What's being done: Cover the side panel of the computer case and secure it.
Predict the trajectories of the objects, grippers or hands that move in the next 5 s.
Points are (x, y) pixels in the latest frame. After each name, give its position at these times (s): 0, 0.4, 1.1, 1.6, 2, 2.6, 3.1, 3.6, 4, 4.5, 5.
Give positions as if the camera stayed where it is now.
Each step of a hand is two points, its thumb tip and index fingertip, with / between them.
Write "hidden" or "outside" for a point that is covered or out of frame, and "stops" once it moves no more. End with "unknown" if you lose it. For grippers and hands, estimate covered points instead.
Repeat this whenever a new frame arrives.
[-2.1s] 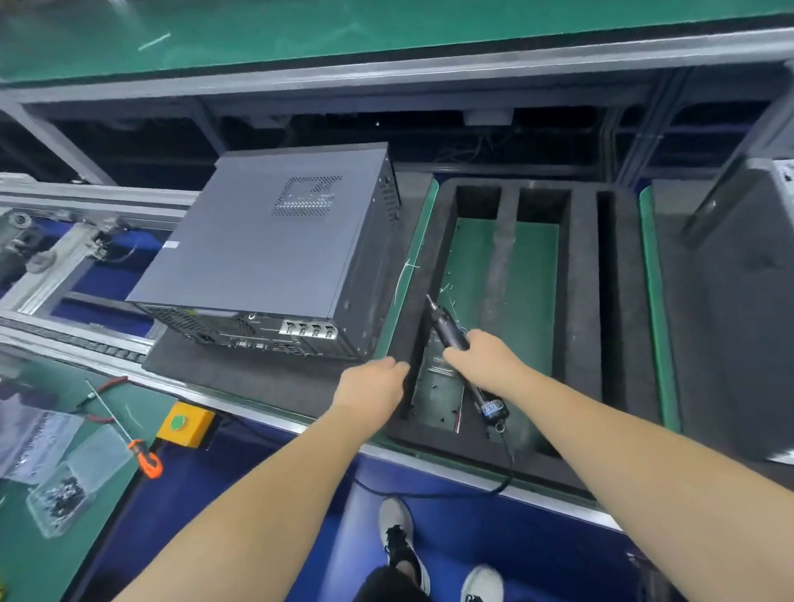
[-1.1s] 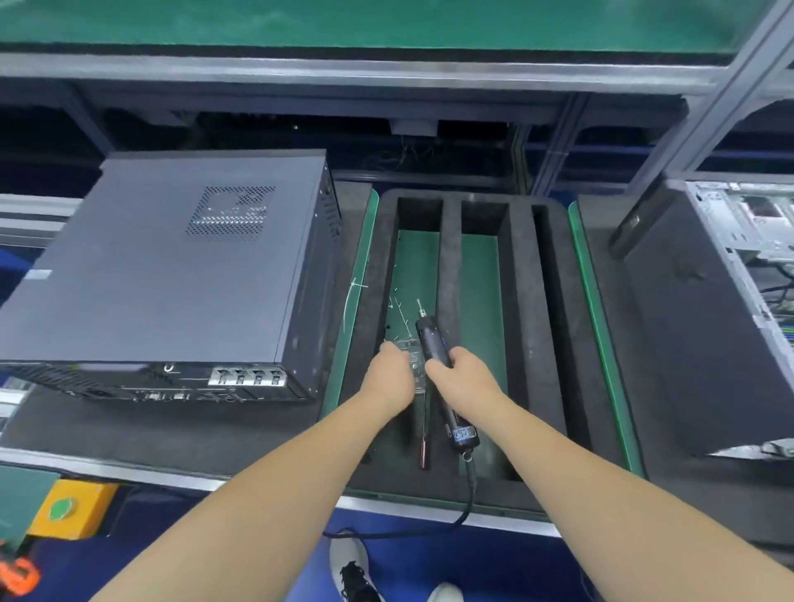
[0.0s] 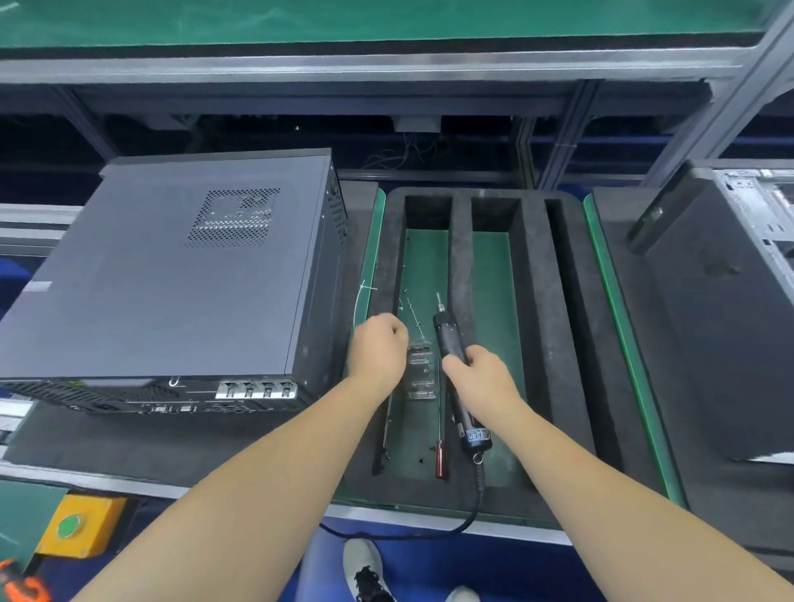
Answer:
small clear plastic container: (421, 371) (408, 404) (410, 428) (414, 432) (418, 432) (413, 416) (413, 433) (411, 419) (412, 406) stops
left hand: (390, 331)/(402, 343) (419, 364)/(412, 369) (394, 412)/(398, 415) (399, 413)/(409, 411) (399, 416)/(407, 420) (413, 428)/(415, 426) (427, 388)/(420, 383) (427, 453)/(403, 450) (430, 452)/(421, 422) (412, 441)/(416, 444) (422, 380)/(431, 383)

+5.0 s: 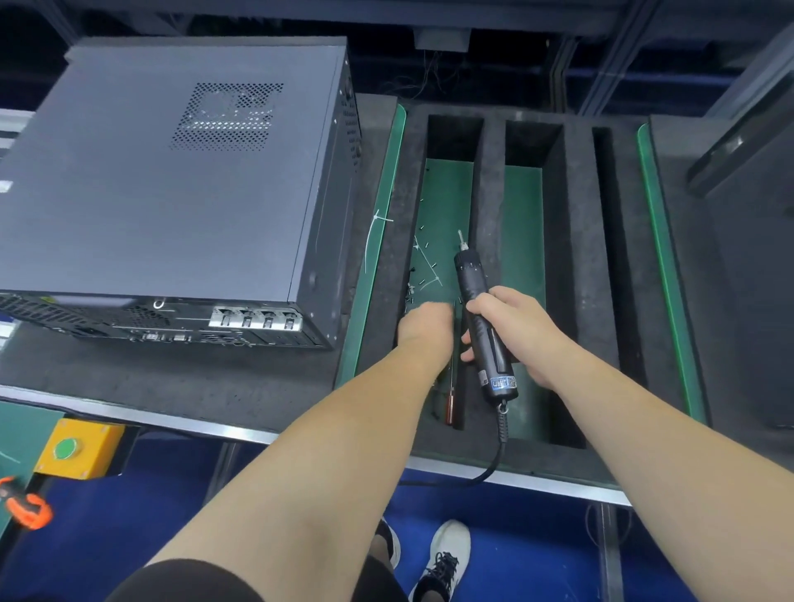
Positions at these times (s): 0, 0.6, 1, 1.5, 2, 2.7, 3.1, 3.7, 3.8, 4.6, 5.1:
black corded electric screwdriver: (484, 323) (500, 307) (545, 260) (496, 270) (428, 293) (317, 330) (259, 460) (248, 503) (254, 496) (270, 474) (265, 469)
left hand: (436, 324)/(445, 328) (444, 280)/(451, 280) (443, 121)/(437, 100) (340, 66)/(332, 52) (247, 89)/(244, 62) (182, 135)/(194, 153) (203, 270)/(219, 275) (273, 336)/(267, 353) (280, 329)/(289, 335) (282, 314)/(294, 323) (280, 317)/(286, 327)
right hand: (471, 310)/(476, 321) (480, 290)/(486, 298) (513, 238)/(531, 249) (456, 247)/(451, 255) (378, 278)/(385, 276) (259, 313)/(288, 315) (201, 487)/(240, 409) (212, 546)/(242, 472) (224, 528)/(248, 462) (235, 510)/(271, 425) (228, 509)/(268, 426)

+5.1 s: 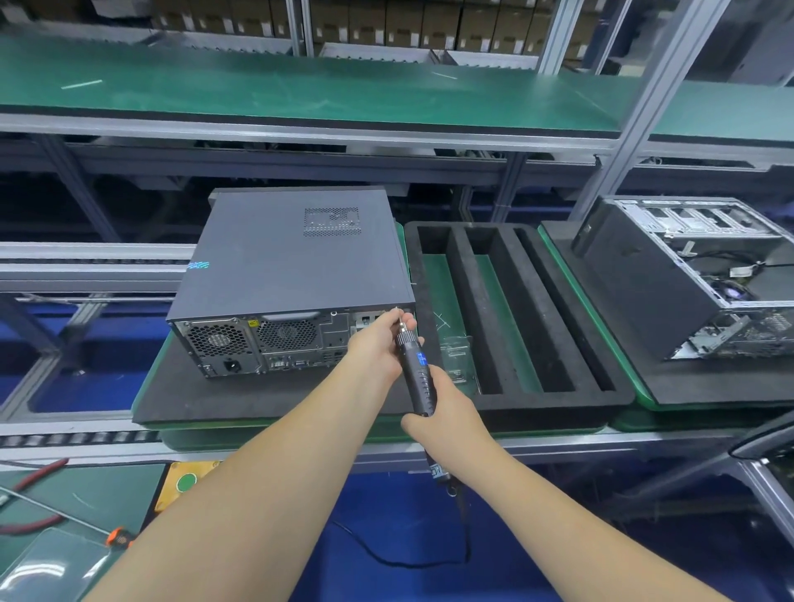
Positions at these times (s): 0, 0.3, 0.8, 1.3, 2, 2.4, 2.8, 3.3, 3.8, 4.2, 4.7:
black corded electric screwdriver: (421, 392) (419, 390) (426, 392) (427, 394) (532, 333) (502, 316) (495, 317) stops
left hand: (405, 313)/(409, 319) (405, 312)/(406, 316) (351, 321)/(358, 279) (354, 321)/(359, 280) (469, 288)/(480, 295) (451, 326)/(460, 331) (468, 349)/(466, 348) (469, 384)/(467, 372) (460, 369)/(463, 367) (460, 361)/(458, 364) (465, 406)/(460, 401)
right hand: (405, 418)/(414, 371) (403, 413)/(410, 373) (398, 399)/(418, 362) (400, 396)/(418, 362) (522, 332)/(522, 321) (493, 311)/(490, 306) (488, 311)/(483, 311) stops

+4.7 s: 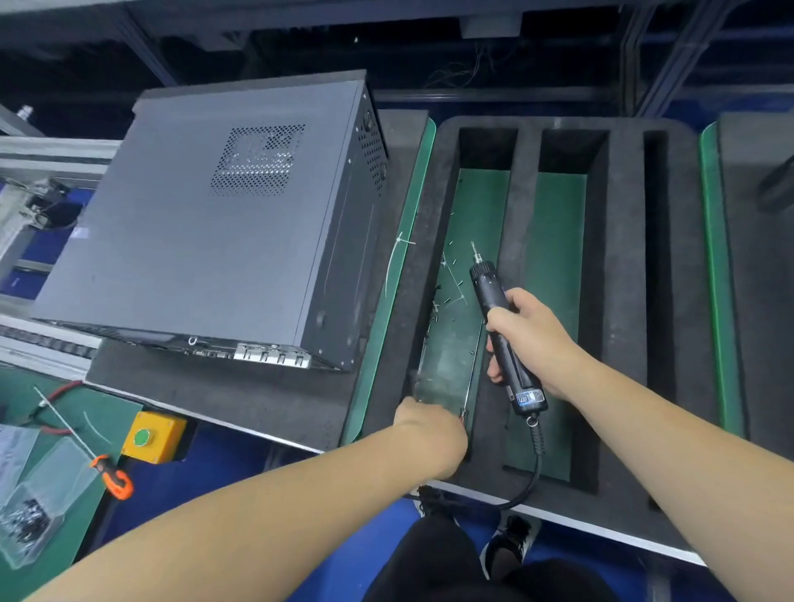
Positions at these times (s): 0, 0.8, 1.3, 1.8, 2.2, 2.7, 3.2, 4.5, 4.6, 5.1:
black corded electric screwdriver: (506, 335) (506, 335) (507, 336) (506, 337) (506, 338) (505, 338) (496, 288) (279, 361) (236, 385) (45, 474)
small clear plastic container: (439, 392) (436, 412) stops
small black screw: hidden hidden hidden hidden hidden hidden (383, 136) (125, 198) (87, 224) outside
left hand: (428, 441)/(437, 422) (429, 431)/(436, 414) (440, 427)/(445, 411) (435, 417)/(442, 400) (462, 338)/(467, 341) (438, 294)/(442, 283) (387, 130)/(410, 134) (128, 204)/(156, 199) (88, 227)/(114, 224) outside/(1, 347)
right hand: (491, 328)/(492, 319) (492, 329)/(492, 319) (492, 329)/(492, 320) (492, 330)/(493, 320) (491, 329)/(493, 319) (491, 327)/(491, 317) (464, 264)/(464, 244) (232, 358)/(233, 327) (189, 383)/(191, 350) (0, 470)/(23, 442)

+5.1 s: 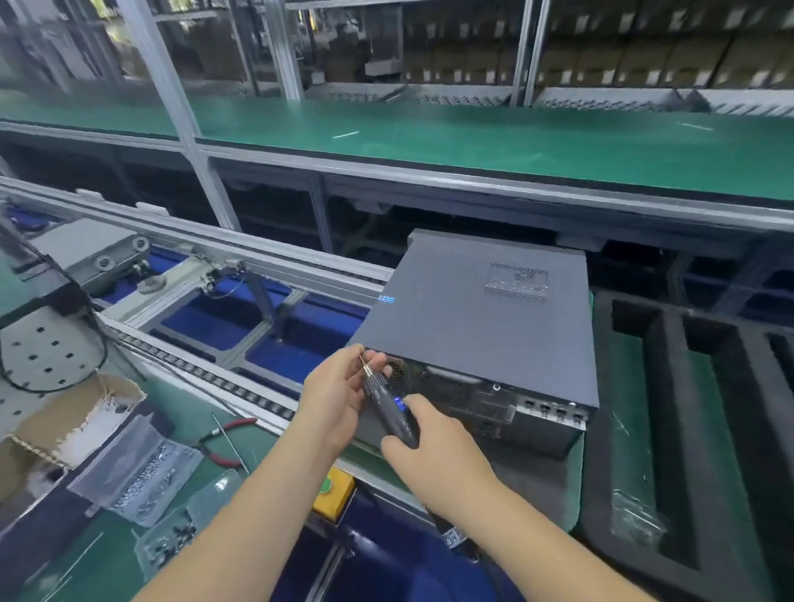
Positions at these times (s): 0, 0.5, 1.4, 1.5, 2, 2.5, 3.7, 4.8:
black corded electric screwdriver: (414, 453) (495, 468) (707, 465) (698, 468) (697, 466) (695, 465) (729, 429) (416, 414)
small clear plastic container: (638, 518) (638, 518) (640, 521) (636, 522) (639, 451) (640, 446) (636, 455) (636, 455)
left hand: (363, 350)/(373, 354) (448, 349)/(456, 349) (658, 527)/(638, 511) (630, 528)/(626, 517) (619, 415)/(636, 425) (632, 436)/(633, 428) (677, 356)/(683, 360) (390, 302)/(389, 310)
right hand: (388, 439)/(397, 424) (469, 448)/(484, 431) (685, 446)/(686, 442) (675, 448)/(677, 443) (678, 447)/(676, 443) (678, 446)/(675, 441) (708, 401)/(703, 397) (395, 393)/(394, 379)

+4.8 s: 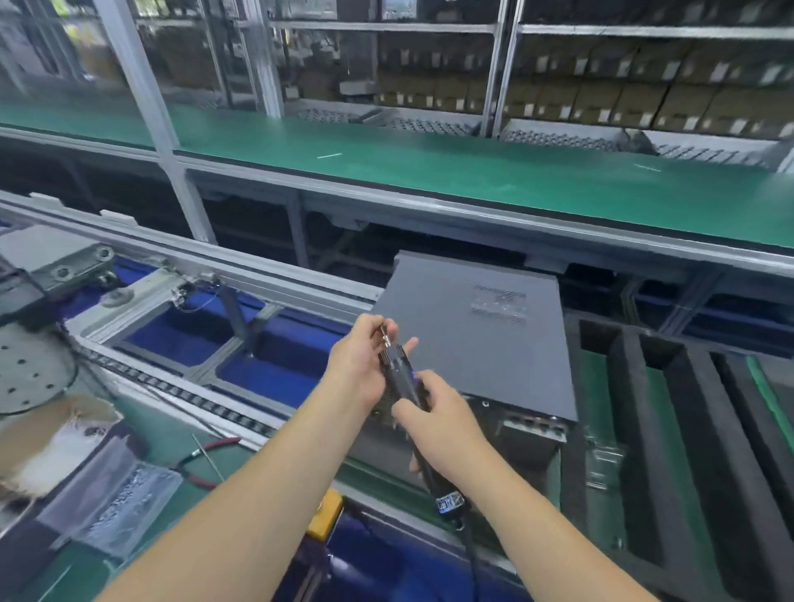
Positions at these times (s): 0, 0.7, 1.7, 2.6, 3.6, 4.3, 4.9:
black corded electric screwdriver: (419, 429) (349, 499) (385, 492) (386, 491) (389, 480) (387, 477) (400, 494)
small black screw: (381, 328) (364, 397) (406, 393) (403, 392) hidden hidden hidden
left hand: (390, 323)/(389, 330) (370, 393)/(372, 399) (412, 390)/(417, 400) (409, 389)/(415, 398) (393, 390)/(418, 410) (391, 386)/(420, 405) (401, 395)/(410, 395)
right hand: (399, 410)/(397, 397) (320, 506)/(347, 458) (357, 495)/(391, 444) (358, 489)/(386, 451) (366, 479)/(384, 449) (356, 489)/(388, 425) (378, 486)/(400, 439)

